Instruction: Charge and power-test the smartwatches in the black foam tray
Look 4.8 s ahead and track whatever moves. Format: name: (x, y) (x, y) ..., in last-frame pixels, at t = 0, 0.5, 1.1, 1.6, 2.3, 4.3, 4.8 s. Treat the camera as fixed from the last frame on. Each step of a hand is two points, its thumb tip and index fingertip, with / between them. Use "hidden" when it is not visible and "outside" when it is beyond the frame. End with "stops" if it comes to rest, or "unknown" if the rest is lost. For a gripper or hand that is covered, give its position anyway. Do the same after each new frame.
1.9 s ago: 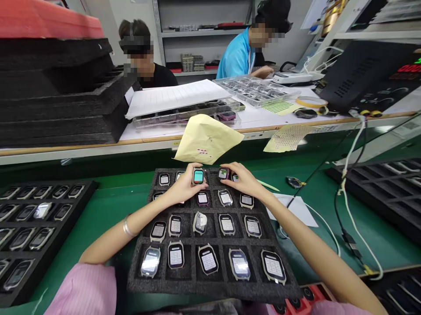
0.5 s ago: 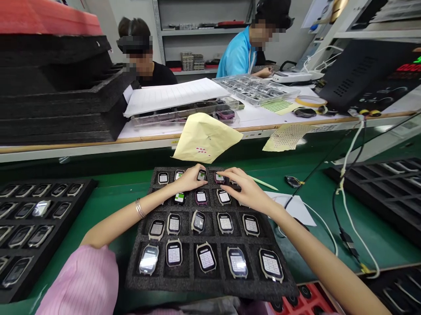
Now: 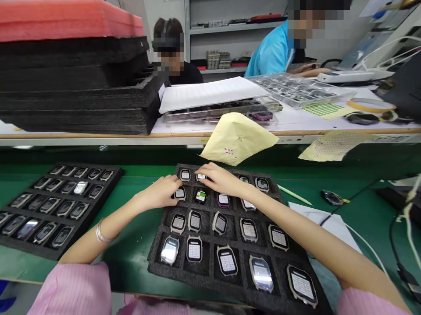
silver smartwatch: (179, 193) (168, 190) (112, 187) hidden hidden hidden hidden
silver smartwatch: (185, 175) (183, 173) (197, 181) (229, 189) (229, 202) hidden hidden
left hand: (177, 196)/(184, 190) (183, 198)/(181, 190) (181, 193)/(186, 175) (194, 200)/(198, 179) (191, 192)/(198, 183) unknown
right hand: (201, 179)/(195, 175) (184, 179)/(186, 173) (193, 190)/(192, 175) (225, 200)/(228, 176) (231, 198)/(224, 189) unknown

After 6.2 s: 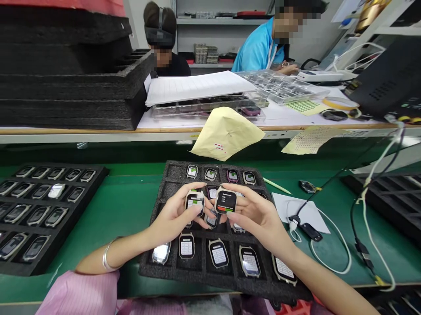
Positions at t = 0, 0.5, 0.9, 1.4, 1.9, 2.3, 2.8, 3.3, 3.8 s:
silver smartwatch: (195, 204) (194, 204) (191, 202) (188, 204) (173, 191) (174, 187) hidden hidden hidden
silver smartwatch: (226, 201) (230, 206) (228, 206) (221, 205) (169, 162) (173, 169) (178, 170) stops
black smartwatch: (192, 192) (192, 192) (192, 192) (192, 192) (192, 192) (192, 192) (192, 192) (193, 183) (187, 185)
purple smartwatch: (212, 192) (212, 192) (212, 192) (212, 192) (212, 192) (212, 192) (213, 193) (224, 186) (225, 189)
left hand: (202, 205)/(208, 185) (207, 217)/(207, 187) (201, 202)/(203, 192) (200, 212)/(200, 184) (181, 200)/(179, 179) (179, 193)/(177, 182) (186, 197)/(191, 189) (194, 192)/(195, 180) (193, 197)/(195, 174)
right hand: (227, 211)/(223, 186) (233, 203)/(224, 191) (230, 212)/(224, 191) (221, 219)/(217, 191) (172, 168)/(168, 156) (176, 174)/(175, 165) (215, 200)/(212, 189) (224, 194)/(217, 174) (221, 198)/(218, 175)

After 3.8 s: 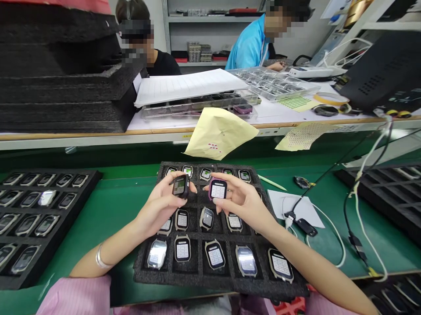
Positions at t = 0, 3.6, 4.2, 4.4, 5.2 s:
black smartwatch: (180, 186) hidden (188, 203) stops
purple smartwatch: (218, 190) (235, 200) (232, 206) (229, 206) (231, 210)
right hand: (214, 199)/(211, 175) (234, 209)/(229, 177) (229, 203)/(222, 188) (228, 211)/(220, 186) (231, 204)/(220, 190)

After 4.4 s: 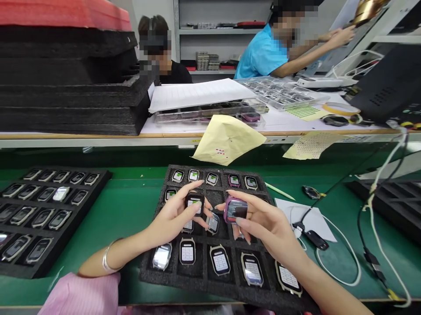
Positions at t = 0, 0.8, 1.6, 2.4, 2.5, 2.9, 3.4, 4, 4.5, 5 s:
black smartwatch: (194, 206) (194, 205) (192, 206) (197, 200) stops
purple smartwatch: (236, 210) (238, 215) (224, 206) (218, 201) stops
silver smartwatch: hidden hidden hidden (239, 203) (239, 203) (242, 206) (235, 200) (220, 213) (218, 212) (216, 212)
silver smartwatch: hidden hidden (262, 206) (262, 206) (265, 208) (263, 207) (280, 202) (263, 217) (265, 225) (264, 218)
left hand: (201, 205)/(205, 181) (205, 207)/(205, 183) (205, 218)/(199, 179) (211, 204)/(213, 193) (224, 205)/(225, 195) (240, 211)/(242, 204) (237, 214)/(238, 199) (218, 231)/(234, 203) (227, 207)/(231, 204) (224, 214)/(230, 197)
right hand: (236, 216)/(228, 191) (238, 209)/(227, 194) (223, 215)/(216, 189) (264, 209)/(257, 200) (263, 212)/(256, 201) (256, 213)/(256, 204) (272, 209)/(264, 191) (254, 208)/(249, 201) (265, 217)/(256, 206) (262, 212)/(253, 199)

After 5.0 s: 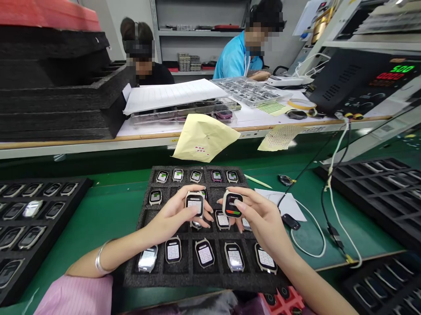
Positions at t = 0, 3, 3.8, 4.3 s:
silver smartwatch: (194, 205) hidden (182, 203) (180, 201)
silver smartwatch: (233, 204) (225, 200) (223, 206) (220, 209)
right hand: (235, 200)/(228, 189) (225, 207)/(222, 185) (225, 209)/(219, 190) (224, 211)/(217, 192)

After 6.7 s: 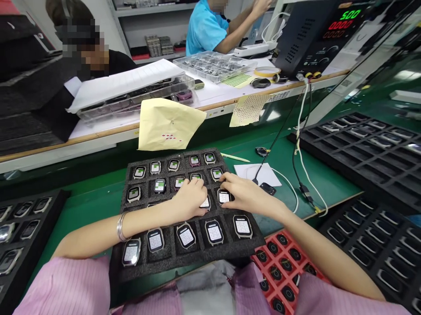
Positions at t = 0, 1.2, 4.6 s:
silver smartwatch: (205, 201) (178, 201) (90, 189)
silver smartwatch: (224, 197) (206, 184) (197, 188)
left hand: (204, 209)/(202, 195) (185, 216)/(189, 193) (129, 199)/(123, 163)
right hand: (224, 203)/(222, 192) (208, 176)/(206, 172) (197, 197)/(195, 171)

